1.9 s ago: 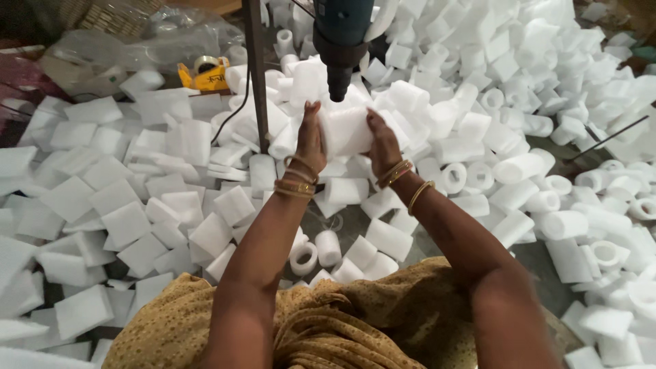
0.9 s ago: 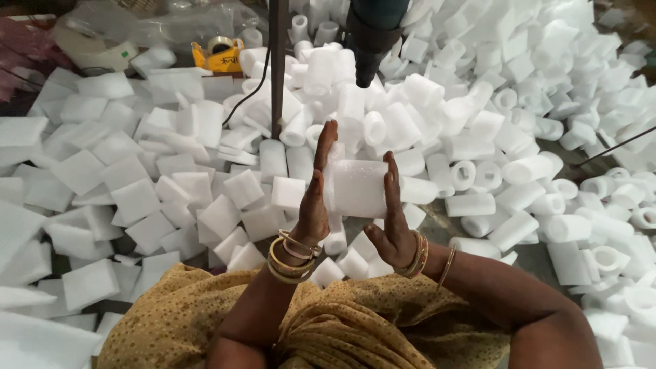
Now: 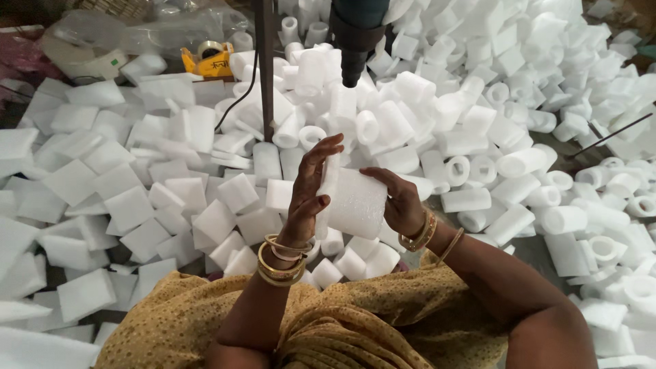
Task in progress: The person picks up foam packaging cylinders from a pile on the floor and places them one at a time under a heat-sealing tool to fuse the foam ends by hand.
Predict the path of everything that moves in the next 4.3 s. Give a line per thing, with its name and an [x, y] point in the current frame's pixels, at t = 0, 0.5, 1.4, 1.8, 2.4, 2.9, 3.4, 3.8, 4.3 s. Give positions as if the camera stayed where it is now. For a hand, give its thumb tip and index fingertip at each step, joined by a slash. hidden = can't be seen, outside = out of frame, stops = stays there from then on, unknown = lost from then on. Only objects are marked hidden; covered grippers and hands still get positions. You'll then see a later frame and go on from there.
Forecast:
white hollow foam cylinder: [331, 242] [331, 242] [331, 242] [326, 229] [340, 234] [313, 195] [303, 229] [263, 272] [314, 174]
white foam square: hidden hidden hidden hidden [284, 209] [286, 184] [288, 164] [290, 175] [313, 176]
left hand: [329, 201]/[338, 149] [330, 181]/[327, 147] [300, 216]/[289, 208] [304, 239]/[301, 219] [278, 202]/[273, 191] [273, 172]/[280, 168] [275, 164]/[287, 149] [280, 170]/[292, 136] [282, 169]/[307, 138]
right hand: [376, 191]/[367, 170] [367, 196]/[354, 178] [395, 160]/[390, 162] [324, 247]/[314, 222] [332, 226]/[326, 222] [324, 169]/[318, 151] [348, 160]/[333, 118] [303, 209]/[332, 124] [334, 173]/[374, 118]

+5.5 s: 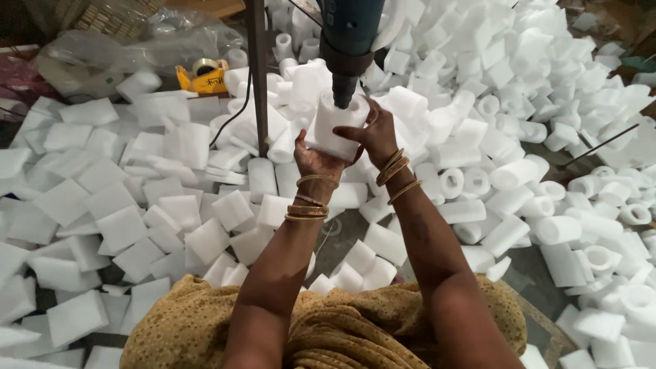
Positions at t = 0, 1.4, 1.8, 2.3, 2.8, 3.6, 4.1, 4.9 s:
white hollow foam cylinder: [340, 125] [359, 181] [374, 200] [373, 204] [365, 209] [371, 213] [374, 207] [368, 203]
white foam square: [322, 141] [325, 180] [341, 204] [339, 204] [338, 203] [345, 208] stops
left hand: [302, 129]/[331, 115] [313, 178]/[331, 150] [334, 200]/[340, 157] [328, 193]/[337, 152] [333, 187]/[348, 154] [330, 186]/[356, 163] [345, 202]/[348, 161] [348, 198]/[352, 169]
right hand: [336, 133]/[348, 98] [364, 217]/[371, 149] [389, 210]/[378, 169] [382, 219]/[377, 177] [378, 235]/[370, 184] [373, 274]/[360, 229] [400, 211]/[388, 155] [388, 228]/[381, 174]

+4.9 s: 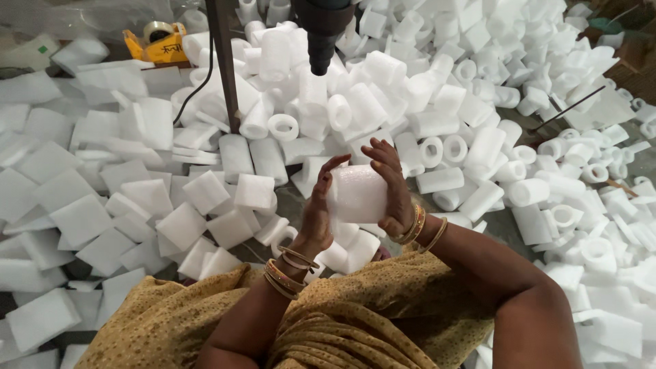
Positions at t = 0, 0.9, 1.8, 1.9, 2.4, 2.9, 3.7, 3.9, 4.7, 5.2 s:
white hollow foam cylinder: [361, 194] [351, 183] hidden hidden hidden hidden hidden hidden hidden hidden
white foam square: [333, 194] [323, 185] hidden hidden hidden hidden hidden hidden hidden hidden
white hollow foam cylinder: [283, 242] [283, 242] [283, 242] [283, 242] [283, 242] [295, 243] [255, 209] [251, 210] [303, 176] [316, 141]
white foam square: hidden hidden [282, 221] [282, 221] [281, 224] [269, 225] [245, 191] [252, 195] [286, 179] [299, 158]
left hand: [339, 187]/[341, 155] [323, 176]/[329, 150] [277, 210]/[266, 207] [283, 213]/[271, 207] [277, 229]/[276, 223] [251, 219]/[251, 210] [237, 165]/[268, 153] [239, 167]/[274, 153] [250, 167]/[286, 146] [275, 139]/[310, 125]
right hand: [382, 220]/[374, 162] [371, 178]/[360, 146] [509, 67]/[501, 67] [446, 93]/[441, 92] [303, 244]/[289, 233] [296, 250]/[291, 241] [265, 217]/[282, 157] [267, 217]/[292, 139] [296, 182]/[329, 126] [308, 149]/[327, 106]

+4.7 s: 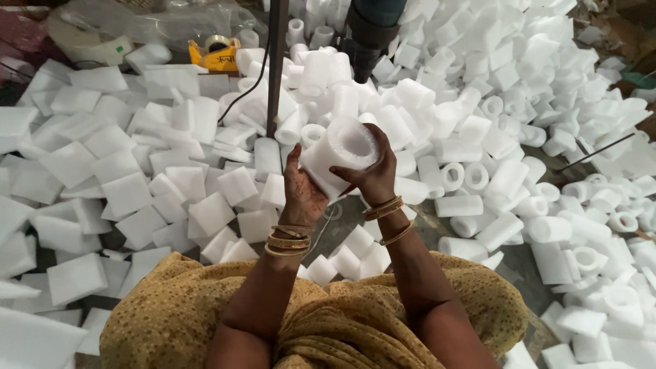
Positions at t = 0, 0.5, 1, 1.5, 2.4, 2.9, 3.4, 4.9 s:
white hollow foam cylinder: [346, 150] [351, 134] [357, 104] [356, 109] [361, 178] [371, 182] [373, 184] [373, 178]
white foam square: [319, 172] [331, 157] [334, 128] [333, 129] [328, 181] [340, 181] [346, 184] [348, 166]
left hand: [290, 158]/[321, 145] [312, 137]/[343, 130] [314, 112]/[342, 106] [312, 113]/[342, 106] [318, 154]/[335, 123] [337, 157]/[344, 124] [344, 160]/[344, 125] [359, 195]/[340, 119]
right hand: [330, 170]/[363, 126] [341, 147]/[360, 113] [349, 116]/[368, 78] [346, 119]/[367, 85] [361, 209]/[367, 151] [379, 191]/[377, 158] [388, 163]/[378, 129] [384, 188]/[379, 139]

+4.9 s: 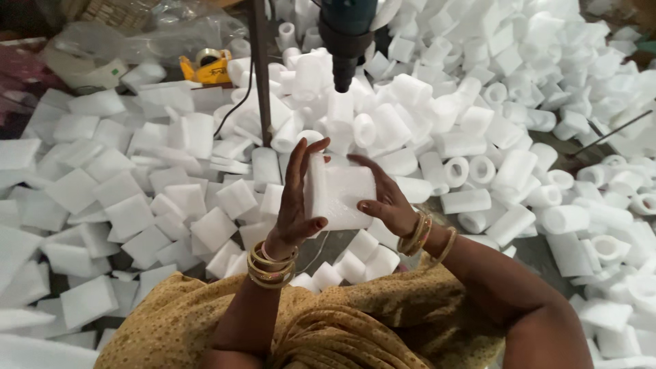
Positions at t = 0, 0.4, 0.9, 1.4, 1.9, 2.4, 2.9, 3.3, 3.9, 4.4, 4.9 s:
white hollow foam cylinder: [348, 197] [350, 198] [349, 191] [347, 180] [347, 210] hidden hidden hidden hidden hidden hidden
white foam square: [315, 191] [317, 197] [318, 183] [319, 176] [325, 212] hidden hidden hidden hidden hidden hidden
white foam square: [273, 199] [273, 199] [273, 199] [273, 199] [273, 199] [273, 199] [273, 191] [236, 193] [267, 204] [277, 211] [263, 208]
white hollow foam cylinder: hidden hidden hidden hidden hidden hidden [286, 213] [281, 215] [294, 212] [292, 212] [302, 197]
left hand: [327, 222]/[307, 138] [315, 218]/[308, 139] [312, 189]/[321, 141] [306, 178]/[315, 139] [281, 176]/[287, 169] [261, 207]/[260, 212] [261, 202]/[263, 206] [228, 197]/[234, 195] [254, 209]/[252, 204] [270, 198]/[264, 206] [264, 200]/[257, 191]
right hand: [360, 207]/[356, 152] [353, 220]/[355, 166] [346, 221]/[355, 181] [345, 209]/[348, 162] [355, 204]/[349, 193] [560, 85]/[539, 91] [345, 229]/[349, 218] [298, 236]/[288, 223] [289, 212]/[287, 212] [283, 219]/[290, 216] [308, 194]/[310, 199]

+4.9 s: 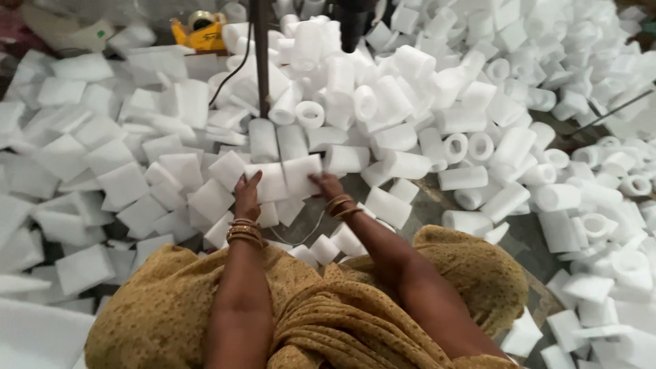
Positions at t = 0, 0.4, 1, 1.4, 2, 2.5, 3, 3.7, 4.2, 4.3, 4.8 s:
white foam square: [264, 181] [257, 176] [235, 167] [237, 162] [269, 177] [285, 163] [291, 149] [306, 99] [301, 100] [300, 104] [288, 135]
white hollow foam cylinder: [302, 175] [300, 168] [284, 149] [289, 146] [322, 146] [336, 138] [329, 129] [337, 82] [337, 93] [335, 101] [348, 157]
left hand: [264, 177]/[257, 168] [261, 178]/[251, 161] [246, 163]/[260, 156] [244, 147]/[266, 137] [270, 145]/[299, 136] [283, 143]/[318, 133] [289, 137]/[320, 127] [294, 98]/[327, 88] [295, 103]/[325, 93] [295, 106]/[325, 97] [300, 138]/[324, 122]
right hand: [310, 173]/[310, 178] [314, 165]/[308, 168] [293, 167]/[296, 141] [287, 176]/[280, 148] [316, 188]/[310, 129] [321, 164]/[354, 108] [317, 151]/[338, 104] [327, 96]/[348, 51] [327, 104]/[347, 67] [326, 111]/[347, 73] [347, 194]/[359, 124]

